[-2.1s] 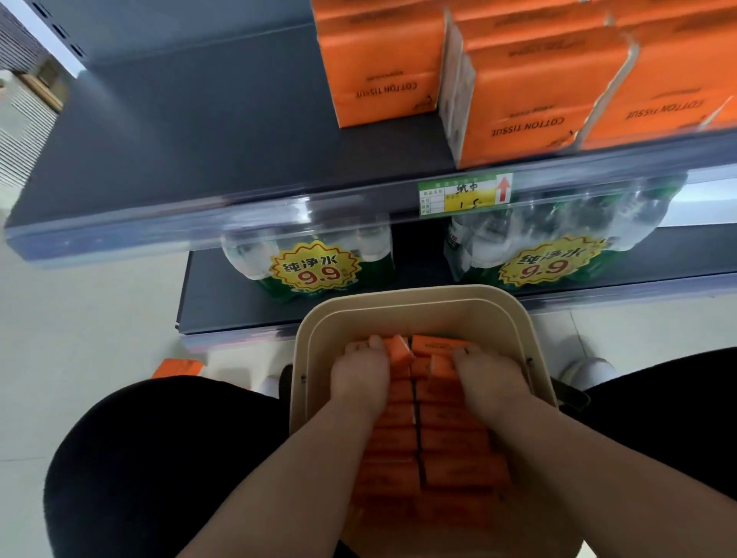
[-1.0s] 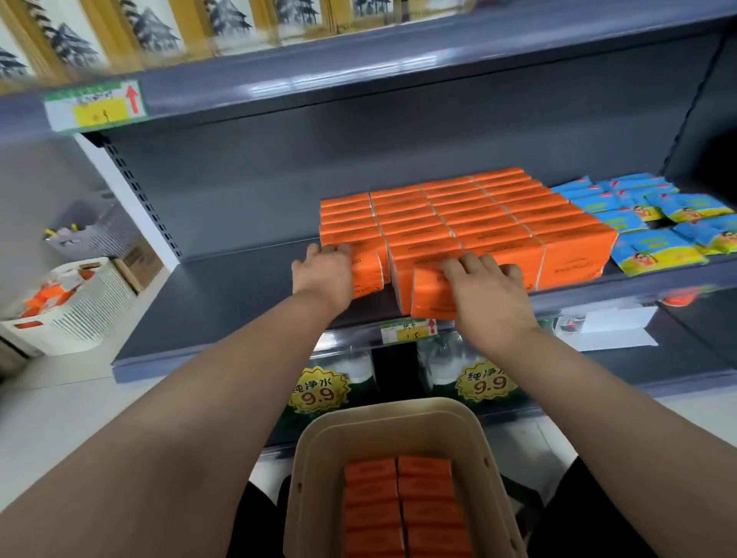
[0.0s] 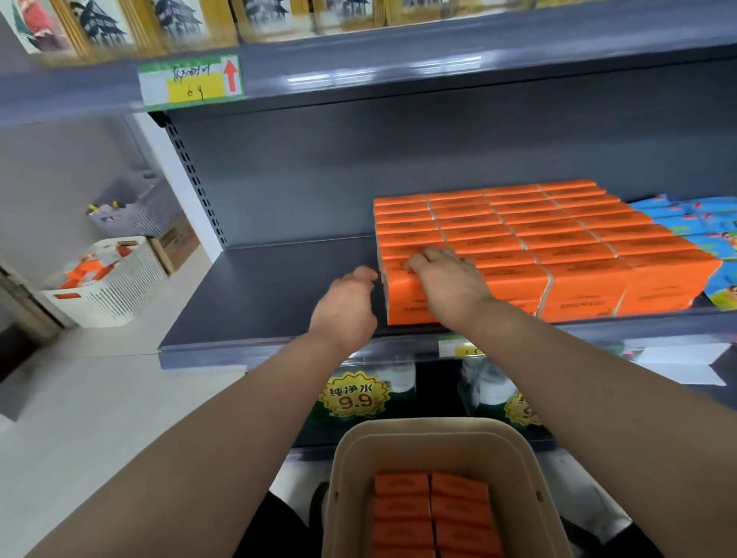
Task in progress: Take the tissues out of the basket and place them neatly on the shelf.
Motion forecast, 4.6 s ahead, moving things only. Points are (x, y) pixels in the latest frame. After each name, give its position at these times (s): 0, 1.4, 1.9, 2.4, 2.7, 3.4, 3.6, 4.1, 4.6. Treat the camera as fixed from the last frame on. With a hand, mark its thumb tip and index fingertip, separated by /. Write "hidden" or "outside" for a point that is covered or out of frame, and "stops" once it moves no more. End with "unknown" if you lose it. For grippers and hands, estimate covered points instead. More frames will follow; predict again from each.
orange tissue pack: outside outside outside outside outside (396, 432) (372, 347) (335, 267) (348, 222)
orange tissue pack: outside outside outside outside (478, 556) (473, 404) (456, 319) (429, 206) (428, 194)
left hand: (354, 308)/(370, 272) (414, 546)/(411, 520) outside/(412, 542) outside outside (396, 426)/(375, 404) (358, 347)/(344, 326) (317, 256)/(313, 243) (333, 211)/(342, 196)
right hand: (443, 283)/(408, 256) outside/(486, 555) outside outside/(479, 536) (492, 553)/(481, 529) (503, 418)/(488, 375) (496, 332)/(475, 285) (457, 201)/(436, 175) (446, 185)/(419, 158)

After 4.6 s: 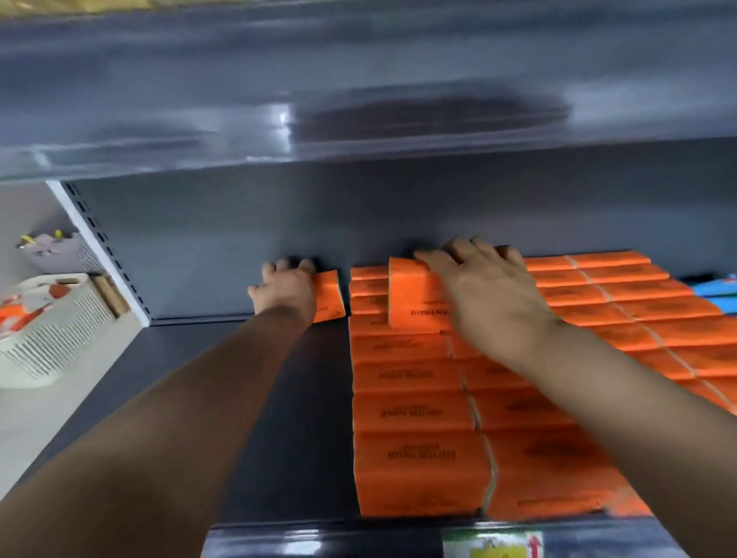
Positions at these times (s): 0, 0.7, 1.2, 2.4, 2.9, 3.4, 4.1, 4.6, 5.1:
orange tissue pack: (316, 297) (314, 275) stops
orange tissue pack: (428, 293) (287, 272) (319, 311) (317, 298) stops
left hand: (292, 287)/(307, 265) (212, 315)/(224, 285) (265, 340)/(274, 313) outside outside outside outside outside outside
right hand: (456, 278)/(414, 234) (293, 269)/(271, 231) (322, 301)/(304, 270) outside outside outside outside outside outside

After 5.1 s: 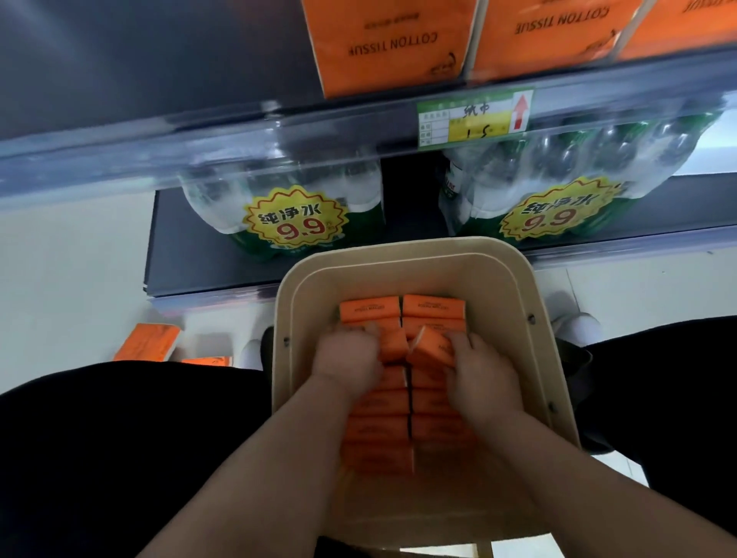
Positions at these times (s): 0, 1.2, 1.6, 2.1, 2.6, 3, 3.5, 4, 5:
orange tissue pack: (382, 344) (302, 199) outside outside outside outside stops
orange tissue pack: (438, 347) (468, 180) outside outside outside outside outside outside outside
left hand: (374, 352)/(370, 332) (277, 227)/(224, 171) outside outside outside outside outside outside (384, 376)/(381, 367)
right hand: (446, 363)/(443, 332) (520, 221)/(510, 97) outside outside outside outside outside outside (462, 354)/(446, 343)

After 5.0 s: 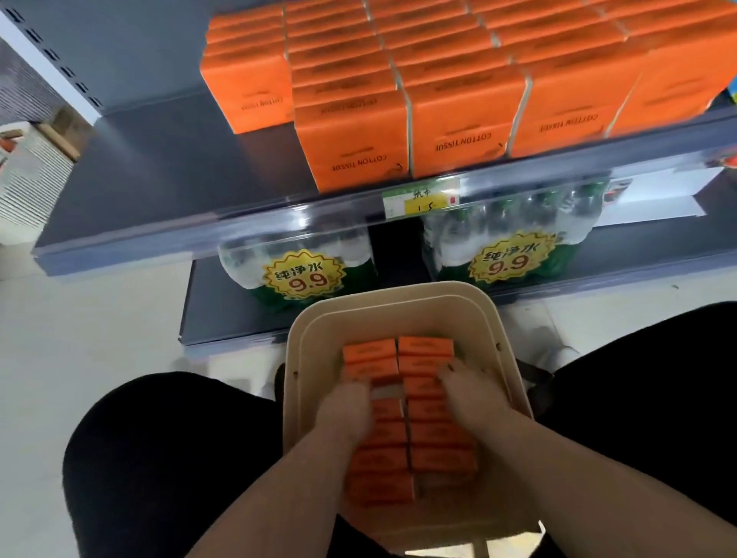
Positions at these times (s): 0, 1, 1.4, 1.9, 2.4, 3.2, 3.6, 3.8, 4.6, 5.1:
orange tissue pack: (382, 410) (381, 407) (379, 408) (381, 406) (370, 378) (242, 190) (224, 131) (243, 137) (229, 78) (229, 78)
orange tissue pack: (430, 410) (422, 387) (427, 366) (428, 369) (420, 358) (390, 108) (348, 8) (364, 27) (249, 5) (254, 126)
left hand: (378, 402)/(376, 396) (362, 392)/(365, 384) (360, 396)/(365, 392) (365, 392)/(370, 391) (364, 393)/(359, 376) (216, 199)/(197, 184) (172, 126)/(182, 104) (205, 130)/(209, 111) (153, 110)/(140, 61) (192, 157)/(205, 132)
right hand: (443, 379)/(431, 372) (429, 407)/(434, 386) (439, 368)/(426, 346) (440, 387)/(432, 355) (413, 376)/(416, 334) (434, 138)/(411, 27) outside (412, 23)/outside outside (257, 101)/(218, 71)

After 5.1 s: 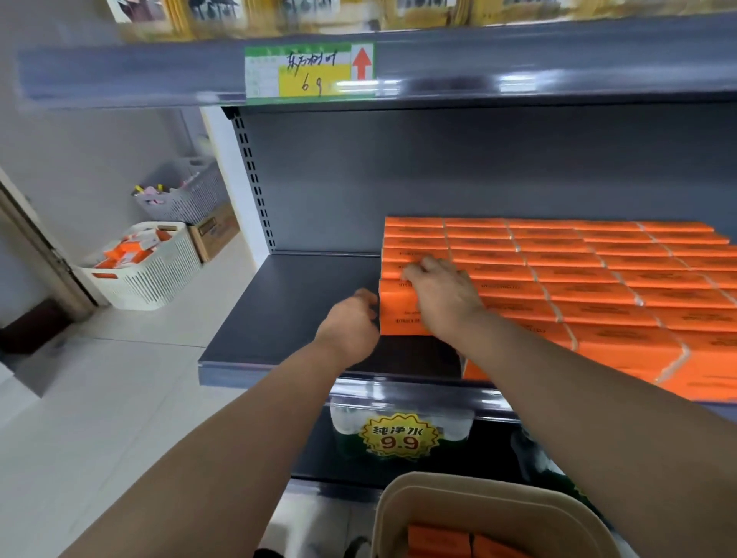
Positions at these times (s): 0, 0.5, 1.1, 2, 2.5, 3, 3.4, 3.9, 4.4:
orange tissue pack: outside outside outside outside outside outside outside outside (444, 493)
orange tissue pack: outside outside outside outside outside outside outside outside (551, 503)
left hand: (364, 324)/(374, 304) (369, 318)/(369, 290) (444, 516)/(457, 482) outside outside outside outside outside (450, 517)/(432, 486)
right hand: (432, 298)/(406, 269) (442, 308)/(428, 266) (553, 548)/(527, 495) outside outside outside outside outside (584, 540)/(566, 476)

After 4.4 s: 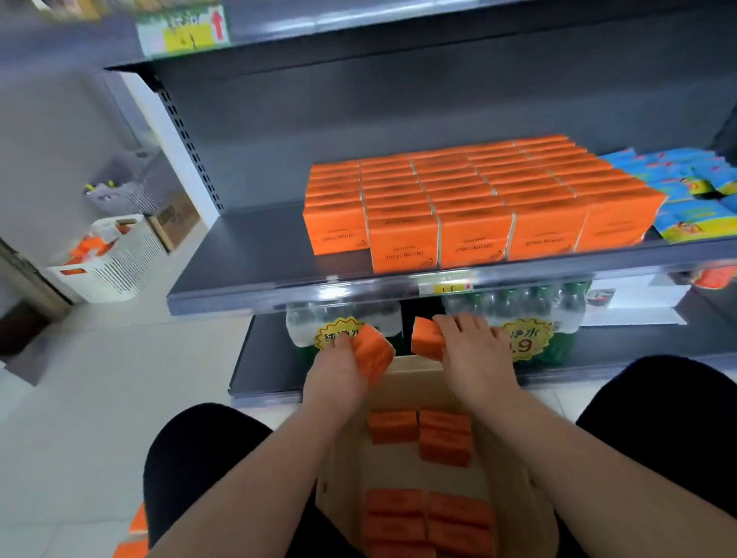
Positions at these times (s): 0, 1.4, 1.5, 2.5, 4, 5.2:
orange tissue pack: (367, 353) (319, 253) (319, 253) (319, 253) (319, 253) hidden
orange tissue pack: (435, 338) (305, 224) (301, 228) (331, 253) (332, 260) (332, 260)
orange tissue pack: (395, 502) (395, 502) (395, 502) (395, 502) (395, 502) (378, 493)
orange tissue pack: (459, 510) (459, 510) (459, 510) (459, 510) (459, 510) (418, 451)
left hand: (364, 357)/(353, 343) (233, 242)/(230, 203) (229, 245)/(227, 206) (275, 266)/(284, 241) (327, 450)/(331, 447) (374, 477)/(375, 472)
right hand: (448, 347)/(437, 312) (318, 220)/(298, 191) (315, 222)/(296, 194) (370, 267)/(332, 232) (430, 432)/(420, 408) (413, 453)/(420, 436)

